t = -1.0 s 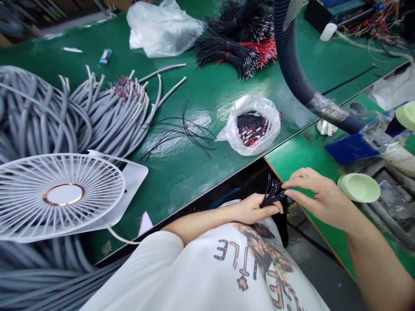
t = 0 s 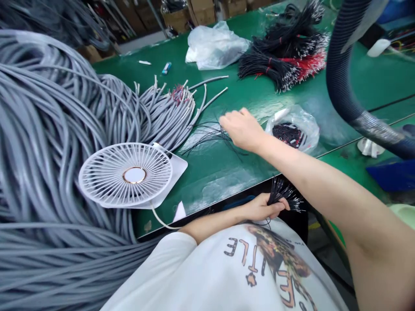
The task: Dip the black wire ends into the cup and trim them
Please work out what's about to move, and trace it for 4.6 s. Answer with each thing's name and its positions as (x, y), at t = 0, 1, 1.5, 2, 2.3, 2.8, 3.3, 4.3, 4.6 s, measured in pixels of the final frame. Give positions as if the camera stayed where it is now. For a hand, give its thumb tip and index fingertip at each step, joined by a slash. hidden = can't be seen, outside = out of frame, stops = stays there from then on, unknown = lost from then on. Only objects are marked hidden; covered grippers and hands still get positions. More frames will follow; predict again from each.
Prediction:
bundle of black wires: (280, 193) (312, 221) (316, 223) (288, 194) (286, 189) (305, 198) (311, 205) (281, 192) (277, 189)
single black wire: hidden hidden hidden hidden hidden hidden hidden (244, 36) (212, 127)
left hand: (286, 207)/(288, 211) (319, 235)/(318, 244) (322, 241)/(315, 246) (291, 204)/(288, 219) (290, 194)/(291, 208) (317, 205)/(318, 209) (324, 225)/(321, 230) (285, 203)/(291, 208) (278, 201)/(285, 206)

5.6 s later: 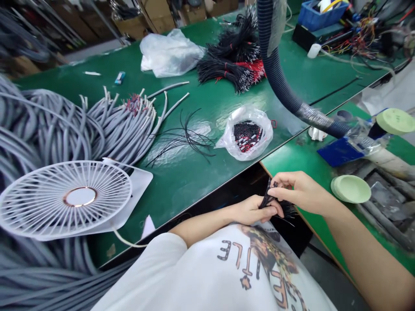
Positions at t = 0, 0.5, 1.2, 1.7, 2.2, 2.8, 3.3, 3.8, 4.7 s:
bundle of black wires: (275, 202) (270, 196) (270, 228) (240, 200) (233, 192) (246, 191) (243, 187) (241, 188) (249, 199)
left hand: (278, 212)/(282, 218) (272, 198)/(274, 211) (262, 242)/(263, 250) (235, 208)/(243, 224) (228, 190)/(235, 208) (246, 195)/(249, 206) (239, 188)/(249, 198) (235, 188)/(246, 197) (247, 200)/(253, 212)
right hand: (268, 191)/(273, 195) (281, 199)/(275, 195) (287, 243)/(287, 259) (245, 201)/(256, 216) (254, 116)/(262, 124) (249, 177)/(254, 185) (242, 152)/(249, 159) (168, 99)/(181, 103) (243, 188)/(248, 193)

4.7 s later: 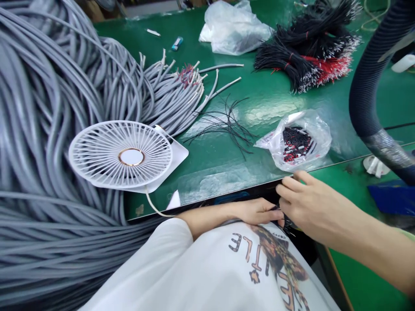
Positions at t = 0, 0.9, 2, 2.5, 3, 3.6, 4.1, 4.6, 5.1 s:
bundle of black wires: (283, 216) (279, 208) (272, 198) (278, 201) (336, 227) (329, 256) (322, 250) (314, 236) (333, 249)
small bunch of black wires: hidden hidden hidden hidden hidden hidden hidden (345, 276) (354, 285)
left hand: (284, 218)/(282, 229) (275, 207)/(273, 221) (265, 196)/(267, 208) (268, 192)/(279, 208) (351, 249)/(319, 243) (339, 280)/(327, 286) (336, 279)/(303, 272) (329, 252)/(321, 268) (352, 277)/(348, 270)
right hand: (285, 206)/(291, 214) (313, 145)/(311, 144) unknown

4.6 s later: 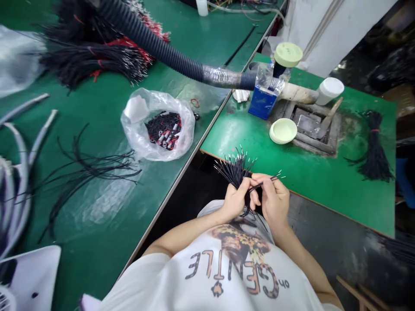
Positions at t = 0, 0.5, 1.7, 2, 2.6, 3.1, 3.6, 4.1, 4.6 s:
bundle of black wires: (236, 178) (242, 176) (223, 176) (207, 178) (233, 171) (230, 170) stops
small bunch of black wires: (262, 183) (264, 184) (241, 194) (222, 201) (255, 185) (255, 185) (255, 183) (255, 181) (255, 180)
left hand: (248, 178)/(257, 192) (257, 182)/(262, 177) (239, 187)/(246, 195) (222, 195)/(226, 206) (250, 178)/(255, 179) (249, 176)/(252, 178) (248, 173)/(252, 175) stops
right hand: (266, 179)/(260, 183) (276, 190)/(268, 197) (323, 152)/(316, 146) (311, 212)/(295, 207) (257, 187)/(257, 195) (255, 189)/(255, 195) (256, 185)/(256, 192) (256, 183)/(256, 188) (257, 181)/(257, 187)

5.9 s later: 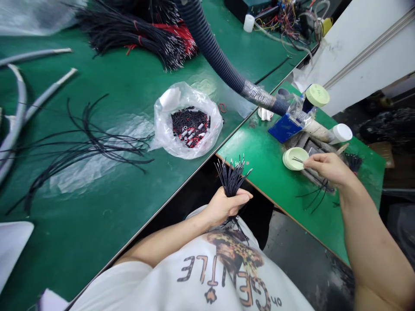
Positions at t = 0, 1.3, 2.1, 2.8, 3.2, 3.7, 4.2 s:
bundle of black wires: (231, 185) (232, 180) (232, 179) (238, 188) (240, 190) (229, 182) (238, 184)
small bunch of black wires: (321, 184) (343, 185) (372, 184) (295, 195) stops
small bunch of black wires: hidden hidden hidden hidden (257, 186) (279, 195) (260, 202)
left hand: (251, 197)/(251, 198) (251, 190)/(250, 193) (250, 189)/(250, 192) (255, 198)/(256, 202) (255, 197)/(244, 218) (245, 181)/(251, 187) (260, 195)/(260, 196)
right hand: (301, 162)/(307, 166) (327, 161)/(328, 165) (352, 166)/(358, 170) (276, 185)/(275, 181) (253, 191)/(253, 198) (275, 199)/(272, 205) (260, 206)/(257, 211)

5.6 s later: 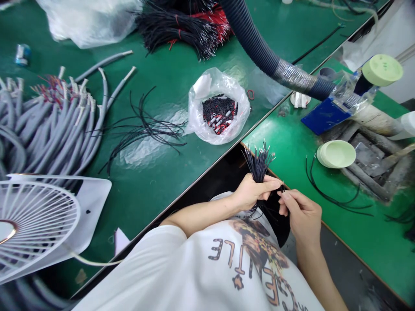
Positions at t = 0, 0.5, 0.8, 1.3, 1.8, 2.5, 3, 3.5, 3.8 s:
small bunch of black wires: (282, 194) (281, 192) (282, 193) (283, 192) (283, 192) (285, 190) (367, 203) (377, 191) (378, 186)
right hand: (284, 195)/(280, 200) (282, 194)/(278, 199) (281, 195)/(277, 198) (282, 194)/(277, 197) (284, 192)/(278, 194) (287, 192)/(284, 198) (356, 182)/(354, 187) (343, 161)/(346, 166) (338, 159)/(339, 164)

